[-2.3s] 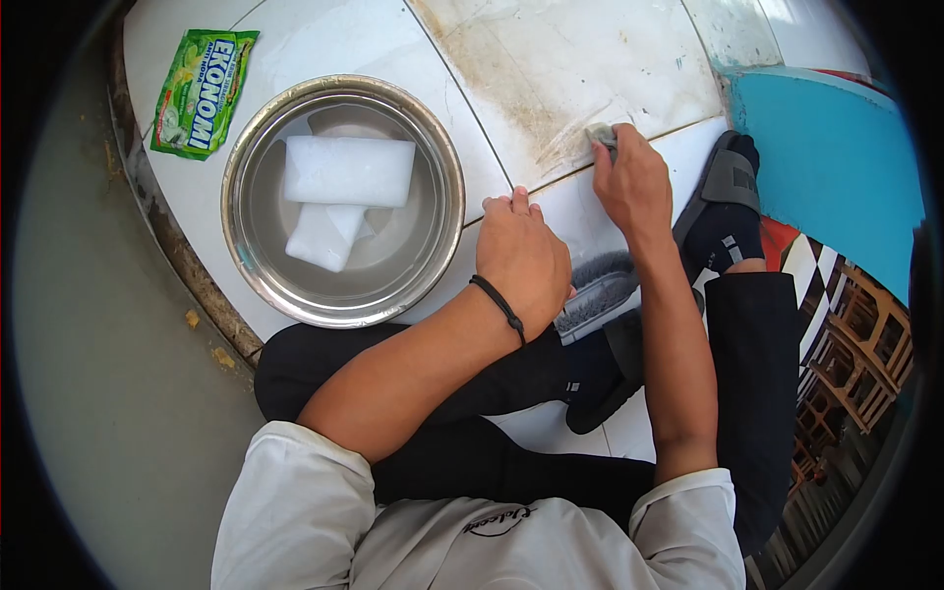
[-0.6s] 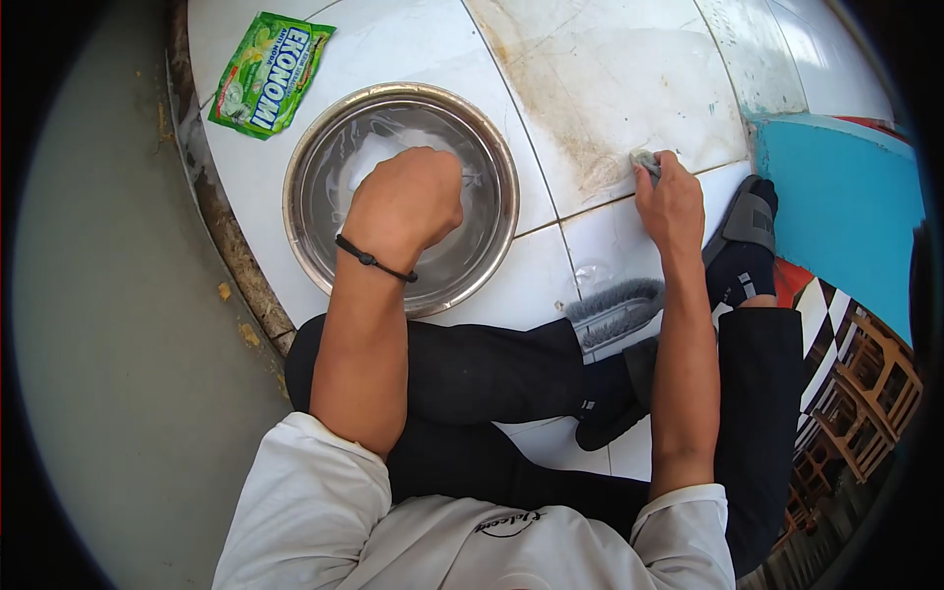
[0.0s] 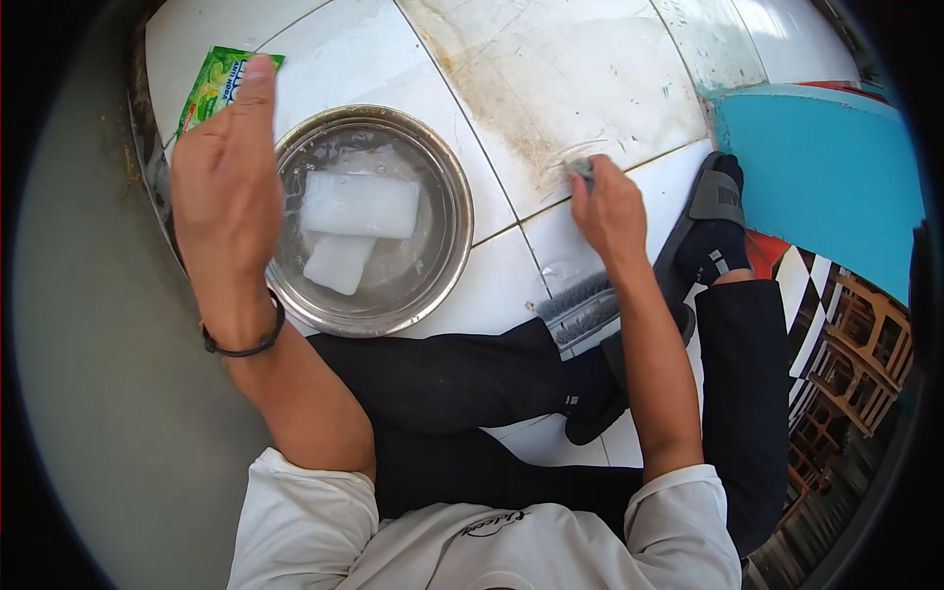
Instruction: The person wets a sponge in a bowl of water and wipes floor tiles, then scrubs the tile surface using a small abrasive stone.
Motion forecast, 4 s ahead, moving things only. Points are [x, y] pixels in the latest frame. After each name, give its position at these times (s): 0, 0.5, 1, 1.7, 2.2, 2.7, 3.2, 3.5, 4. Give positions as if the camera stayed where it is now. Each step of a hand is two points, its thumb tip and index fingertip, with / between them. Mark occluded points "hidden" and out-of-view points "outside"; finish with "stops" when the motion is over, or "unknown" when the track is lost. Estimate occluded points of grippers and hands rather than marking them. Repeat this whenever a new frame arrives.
small grey-green abrasive scrubber: [581, 170] [577, 159] [589, 147] [575, 151] [579, 141] [560, 134] [538, 145] [577, 154] [566, 140]
left hand: [279, 81]/[275, 141] [96, 185]/[93, 167] [69, 366]/[76, 260] [180, 576]/[139, 509] [197, 583]/[163, 529] outside [57, 300]/[79, 220] [87, 232]/[132, 143] [104, 189]/[159, 121]
right hand: [575, 172]/[592, 176] [574, 165]/[592, 166] [576, 158]/[592, 157] [567, 159]/[584, 160] [568, 151]/[583, 150] [553, 147]/[570, 143] [540, 158]/[554, 147] [566, 164]/[581, 159] [562, 153]/[574, 146]

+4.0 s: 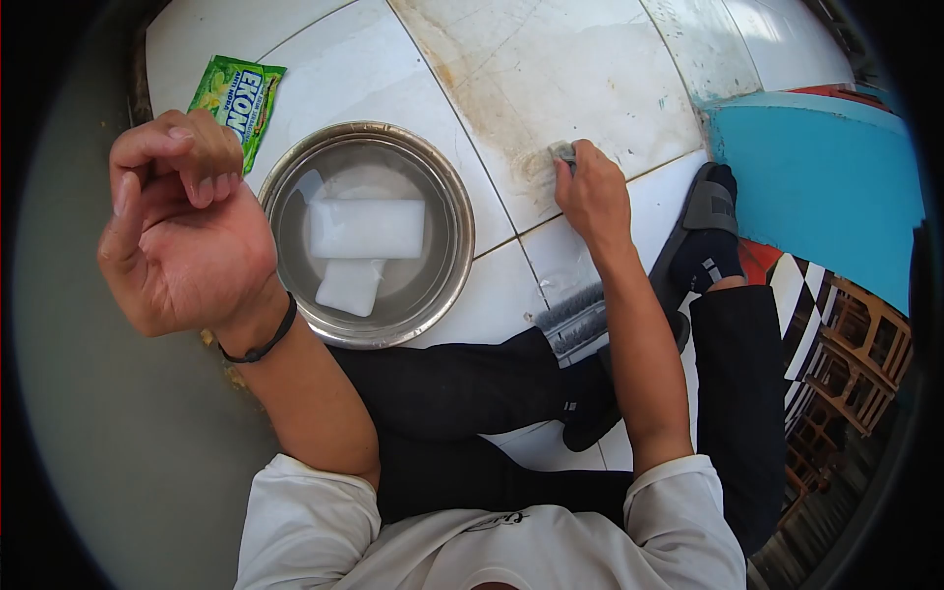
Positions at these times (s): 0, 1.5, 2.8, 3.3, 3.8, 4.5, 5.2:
small grey-green abrasive scrubber: [563, 155] [509, 184] [524, 134] [510, 140] [502, 154] [558, 149] [501, 138]
left hand: [116, 211]/[172, 145] [148, 166]/[209, 120] [180, 144]/[236, 111] unknown
right hand: [559, 168]/[572, 161] [514, 192]/[530, 185] [526, 147]/[541, 141] [511, 151]/[525, 143] [502, 159]/[518, 153] [546, 158]/[559, 147] [501, 145]/[514, 136]

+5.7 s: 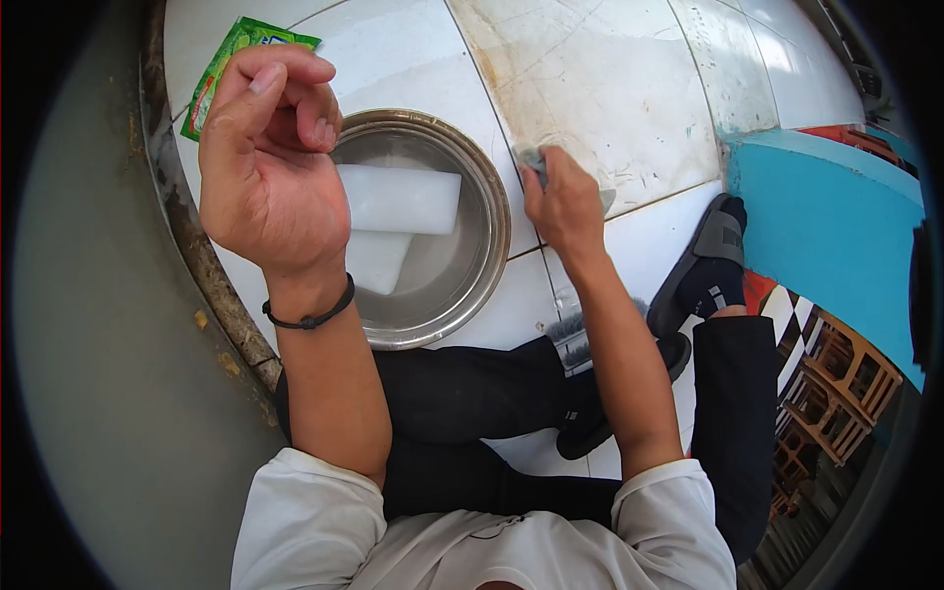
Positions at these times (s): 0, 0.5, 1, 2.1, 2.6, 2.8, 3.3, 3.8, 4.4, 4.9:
small grey-green abrasive scrubber: [534, 162] [534, 165] [531, 171] [575, 165] [579, 147] [533, 132] [528, 144] [538, 178] [576, 187] [589, 176]
left hand: [239, 86]/[307, 75] [233, 90]/[301, 80] [245, 84]/[309, 81] [237, 81]/[302, 64] [237, 85]/[297, 81] [241, 81]/[301, 78] [238, 79]/[296, 80] [245, 79]/[304, 80] [241, 85]/[299, 76] [255, 76]/[322, 69]
right hand: [534, 168]/[549, 159] [533, 170]/[548, 160] [530, 175]/[545, 162] [562, 165]/[576, 153] [567, 154]/[581, 147] [530, 142]/[545, 131] [525, 148]/[538, 134] [535, 179]/[549, 169] [571, 191]/[582, 178] [583, 183]/[597, 175]

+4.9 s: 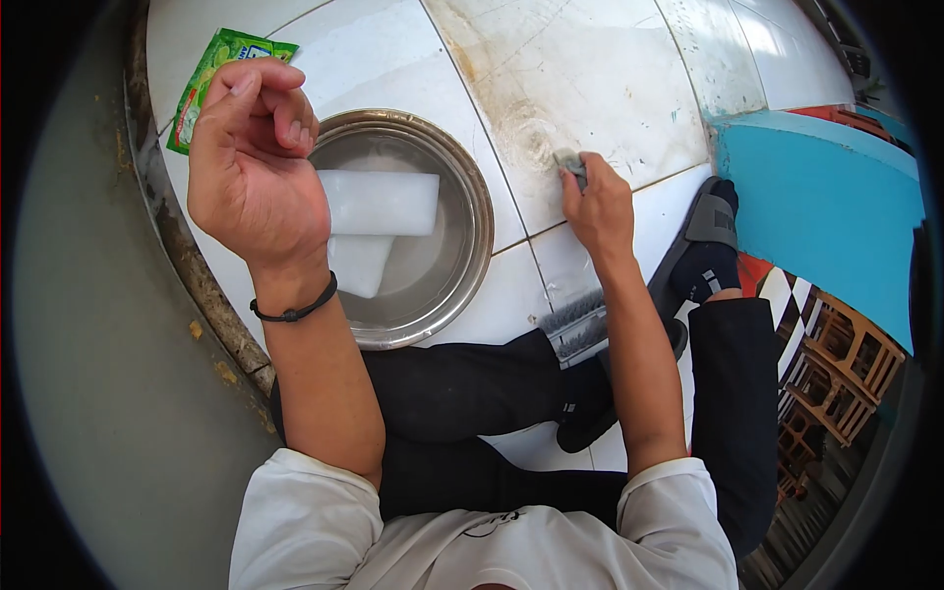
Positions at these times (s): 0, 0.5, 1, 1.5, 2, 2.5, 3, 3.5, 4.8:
small grey-green abrasive scrubber: [572, 165] [577, 161] [558, 144] [556, 138] [550, 144] [554, 160] [531, 170] [525, 119] [532, 136]
right hand: [567, 172]/[581, 164] [572, 169]/[584, 162] [554, 160]/[567, 151] [553, 151]/[569, 150] [547, 157]/[561, 151] [550, 168]/[565, 161] [529, 177]/[543, 171] [521, 130]/[538, 128] [524, 133]/[543, 134]

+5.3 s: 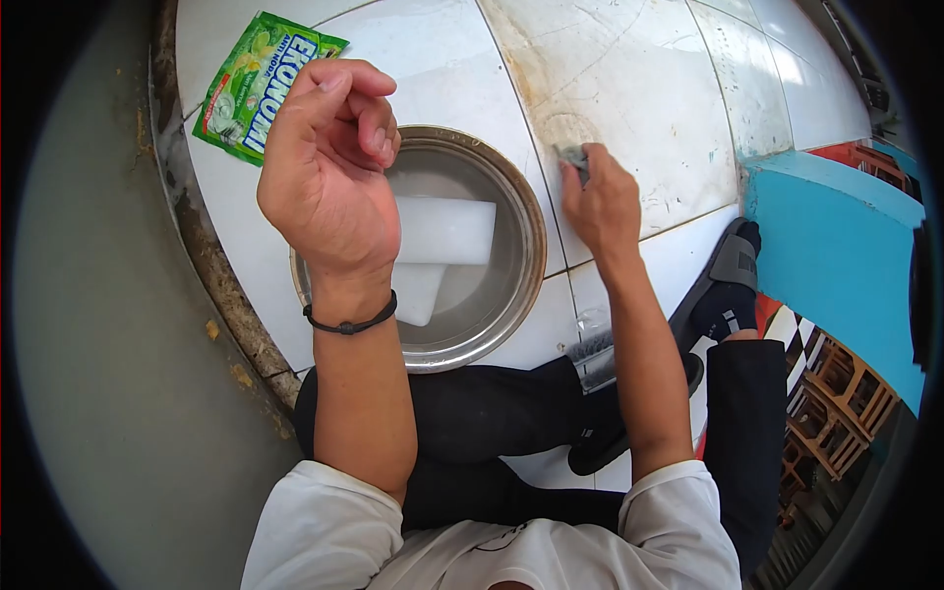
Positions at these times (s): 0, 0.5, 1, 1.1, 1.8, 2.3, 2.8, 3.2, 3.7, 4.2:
small grey-green abrasive scrubber: [574, 156] [589, 131] [553, 136] [570, 165] [580, 159] [581, 107] [568, 146] [583, 130] [550, 96] [561, 126]
left hand: [316, 77]/[379, 84] [320, 80]/[382, 88] [398, 67]/[396, 62] [401, 67]/[386, 54] [464, 117]/[415, 106] [477, 126]/[422, 108] [474, 123]/[419, 112] [471, 121]/[420, 114] [475, 118]/[425, 116] [461, 118]/[399, 102]
right hand: [567, 159]/[582, 158] [577, 141]/[594, 139] [555, 144]/[572, 143] [565, 166]/[580, 165] [573, 155]/[589, 152] [576, 121]/[591, 124] [563, 142]/[578, 140] [571, 135]/[585, 130] [552, 107]/[570, 108] [555, 123]/[571, 122]

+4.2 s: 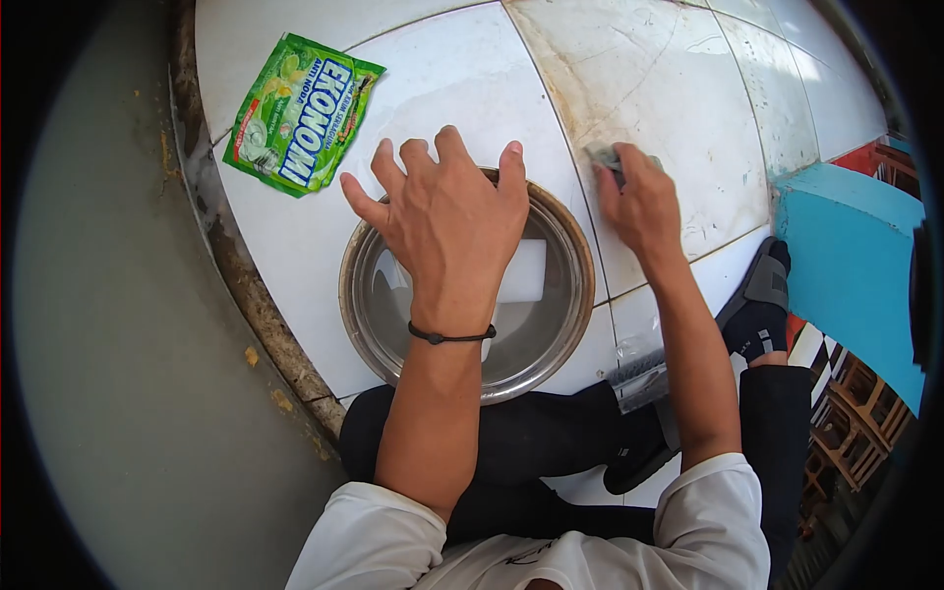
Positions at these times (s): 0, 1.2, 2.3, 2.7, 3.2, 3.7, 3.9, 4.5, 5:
small grey-green abrasive scrubber: [606, 159] [598, 111] [576, 99] [573, 118] [609, 108] [568, 88] [600, 96] [568, 104] [554, 77]
left hand: [512, 157]/[446, 138] [542, 160]/[485, 144] [546, 167]/[492, 145] stops
right hand: [600, 156]/[616, 154] [591, 126]/[607, 129] [579, 111]/[596, 111] [574, 120]/[592, 120] [598, 115]/[615, 117] [575, 104]/[591, 101] [586, 105]/[604, 105] [565, 107]/[580, 105] [566, 92]/[573, 93]

